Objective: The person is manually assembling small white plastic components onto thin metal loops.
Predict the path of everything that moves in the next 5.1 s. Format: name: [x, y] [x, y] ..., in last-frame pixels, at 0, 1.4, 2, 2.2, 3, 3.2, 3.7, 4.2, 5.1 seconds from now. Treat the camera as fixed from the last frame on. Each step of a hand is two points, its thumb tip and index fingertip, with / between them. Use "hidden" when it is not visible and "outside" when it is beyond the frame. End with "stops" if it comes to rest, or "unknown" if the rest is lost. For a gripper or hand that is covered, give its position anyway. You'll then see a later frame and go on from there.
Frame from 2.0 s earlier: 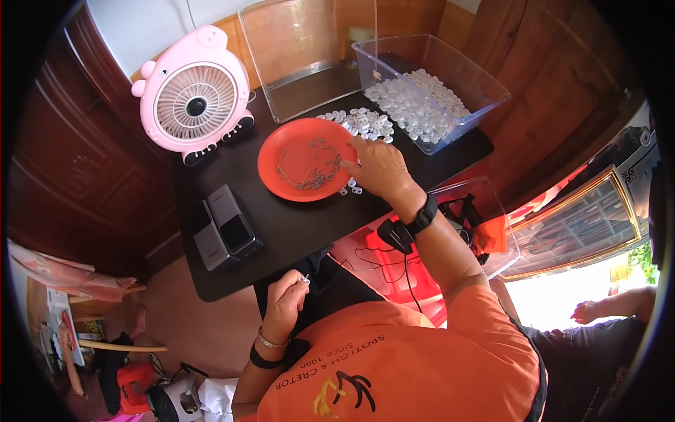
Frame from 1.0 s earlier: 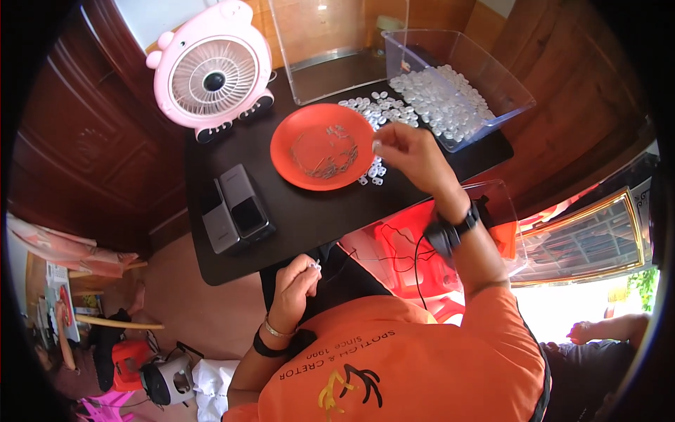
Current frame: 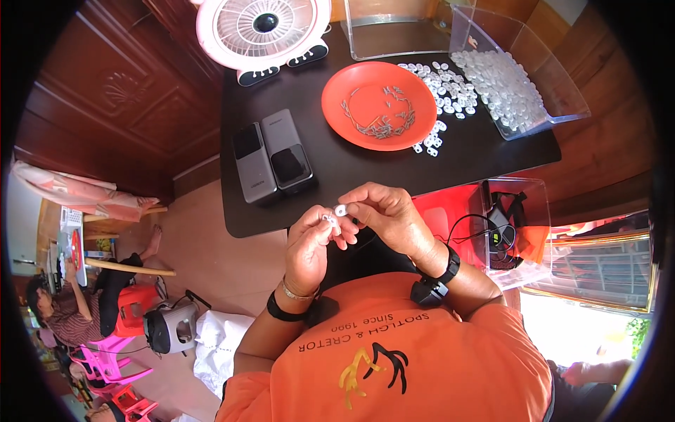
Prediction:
small white plastic piece: [330, 219] [342, 222] [343, 222] [343, 216] [350, 224] [349, 225] hidden hidden hidden
small white plastic piece: [341, 210] [348, 209] [345, 217] [348, 214] [352, 222] [351, 224] hidden hidden hidden
left hand: [324, 222]/[338, 231] [337, 222]/[337, 241] [343, 225]/[341, 241] [342, 222]/[348, 234] [340, 217]/[354, 224] [334, 218]/[352, 225] [333, 223]/[349, 236] [330, 224]/[347, 239] [335, 229]/[345, 242]
right hand: [351, 209]/[342, 204] [353, 210]/[347, 203] [352, 218]/[346, 212] [352, 224]/[346, 208] [347, 236]/[344, 212] [345, 235]/[344, 213] [346, 237]/[345, 221] [343, 240]/[346, 230] [346, 242]/[351, 234]

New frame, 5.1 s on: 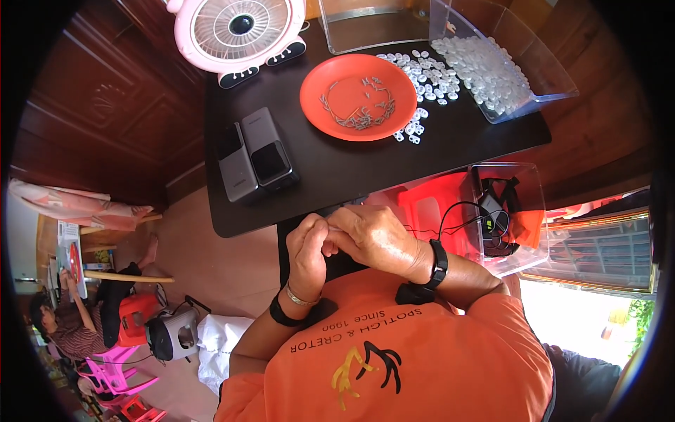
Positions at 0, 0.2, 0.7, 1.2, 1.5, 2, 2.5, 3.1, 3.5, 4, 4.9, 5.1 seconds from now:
small white plastic piece: hidden hidden hidden [341, 232] [354, 217] [383, 184] hidden hidden hidden hidden hidden hidden
small white plastic piece: hidden hidden hidden [343, 232] [357, 216] [385, 182] hidden hidden hidden hidden hidden hidden
small white plastic piece: hidden hidden hidden hidden hidden hidden hidden [416, 123] [418, 123] [380, 190] [293, 203] [280, 201]
left hand: [319, 223]/[331, 236] [319, 223]/[334, 236] [315, 216]/[335, 224] [332, 223]/[336, 236] [332, 226]/[335, 238] [312, 220]/[325, 226] [362, 195]/[362, 184] [358, 159]/[353, 147] [356, 175]/[347, 158] [387, 199]/[375, 200] [295, 208]/[298, 214] [280, 204]/[284, 210]
right hand: [331, 235]/[335, 227] [333, 237]/[338, 230] [339, 233]/[320, 204] [339, 240]/[348, 227] [339, 242]/[351, 230] [384, 196]/[393, 176] [472, 87]/[470, 79] [419, 130]/[423, 124] [423, 130]/[425, 124] [386, 189]/[384, 187] [353, 79]/[353, 79] [344, 80]/[348, 85]

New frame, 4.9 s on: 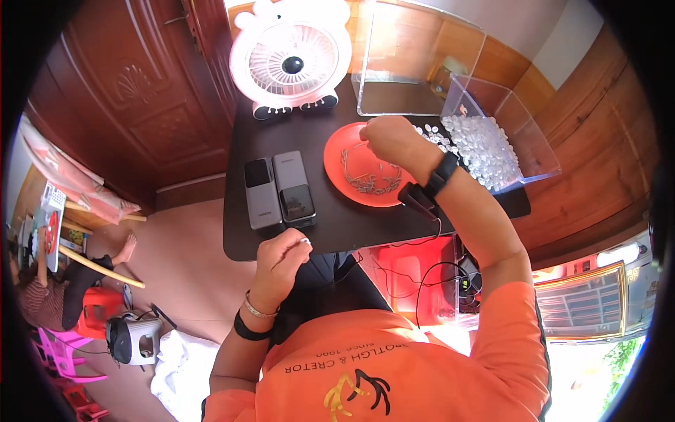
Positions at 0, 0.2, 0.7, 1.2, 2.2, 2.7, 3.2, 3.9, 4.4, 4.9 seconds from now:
small white plastic piece: [306, 242] [293, 237] [294, 236] [300, 231] [304, 234] [314, 237] [331, 237] [388, 186] [378, 168] [366, 151]
left hand: [308, 247]/[308, 252] [293, 240]/[295, 246] [293, 240]/[297, 246] [299, 232]/[303, 245] [302, 235]/[307, 244] [311, 235]/[308, 254] [327, 236]/[330, 251] [388, 188]/[385, 188] [374, 166]/[377, 177] [363, 150]/[366, 156]
right hand: [373, 142]/[371, 142] [363, 140]/[365, 145] [366, 146]/[366, 145] [367, 140]/[364, 138] [373, 148]/[369, 145] [376, 166]/[385, 166] [371, 174]/[372, 176] [378, 168]/[381, 184] [380, 168]/[382, 177] [381, 184]/[381, 179]

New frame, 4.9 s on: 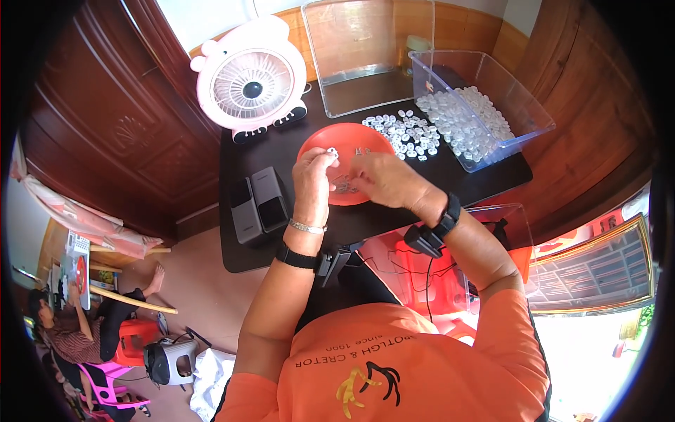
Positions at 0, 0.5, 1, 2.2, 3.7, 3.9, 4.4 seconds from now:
orange plastic plate: [346, 165] [341, 182] stops
small white plastic piece: [332, 153] [322, 162] [335, 195] [343, 234] [335, 236] [337, 237] [333, 233]
thin metal loop: hidden hidden [341, 196] [348, 231] [342, 236] [344, 236] [340, 231]
left hand: [328, 152]/[335, 157] [318, 164]/[325, 168] [329, 197]/[339, 206] [342, 237]/[338, 252] [334, 238]/[333, 253] [334, 240]/[335, 254] [329, 235]/[333, 246]
right hand: [356, 181]/[356, 176] [342, 217]/[341, 214] [348, 195]/[348, 196] [355, 232]/[361, 231] [383, 192]/[384, 187] [408, 169]/[409, 159] [407, 166]/[407, 161]

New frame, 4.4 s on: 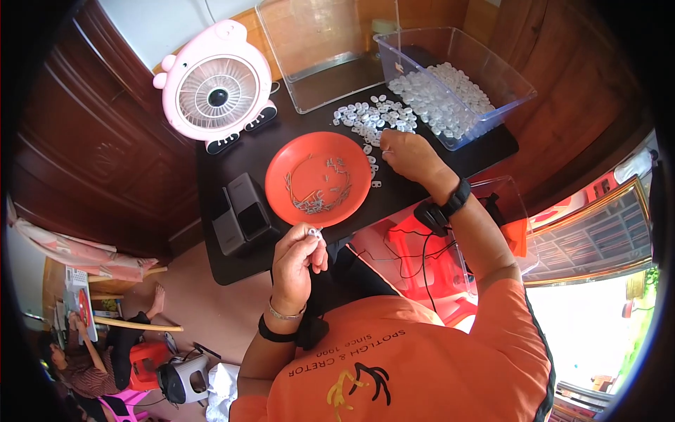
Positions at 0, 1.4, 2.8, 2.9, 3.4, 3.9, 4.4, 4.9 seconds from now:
small white plastic piece: [314, 233] [311, 234] [312, 234] [312, 235] [313, 234] [315, 236] [317, 245] [322, 252]
small white plastic piece: [384, 149] [319, 226] [321, 222] [321, 224] [318, 227] [318, 234] [318, 243] [323, 250]
right hand: [386, 152]/[385, 147] [326, 226]/[322, 222] [328, 222]/[324, 216] [328, 222]/[325, 217] [325, 231]/[321, 224] [324, 241]/[317, 230] [315, 256]/[310, 228] [315, 263]/[309, 233]

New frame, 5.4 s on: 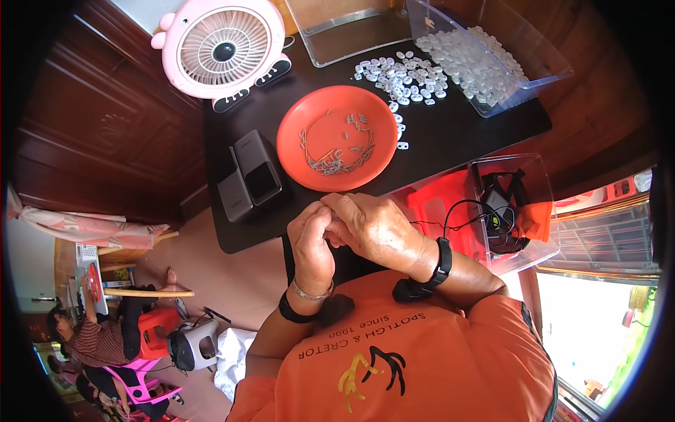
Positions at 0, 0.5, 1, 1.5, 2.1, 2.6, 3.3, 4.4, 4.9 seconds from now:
left hand: [320, 209]/[339, 219] [318, 212]/[336, 223] [317, 218]/[331, 231] [318, 219]/[333, 230] [312, 225]/[323, 239] [320, 222]/[327, 242] [323, 212]/[341, 219] [327, 204]/[341, 219] [322, 206]/[335, 226]
right hand: [333, 224]/[329, 202] [331, 226]/[327, 205] [329, 236]/[335, 211] [331, 235]/[332, 214] [329, 248]/[325, 211] [331, 250]/[329, 213] [344, 231]/[334, 195] [351, 224]/[340, 195] [340, 220]/[334, 202]

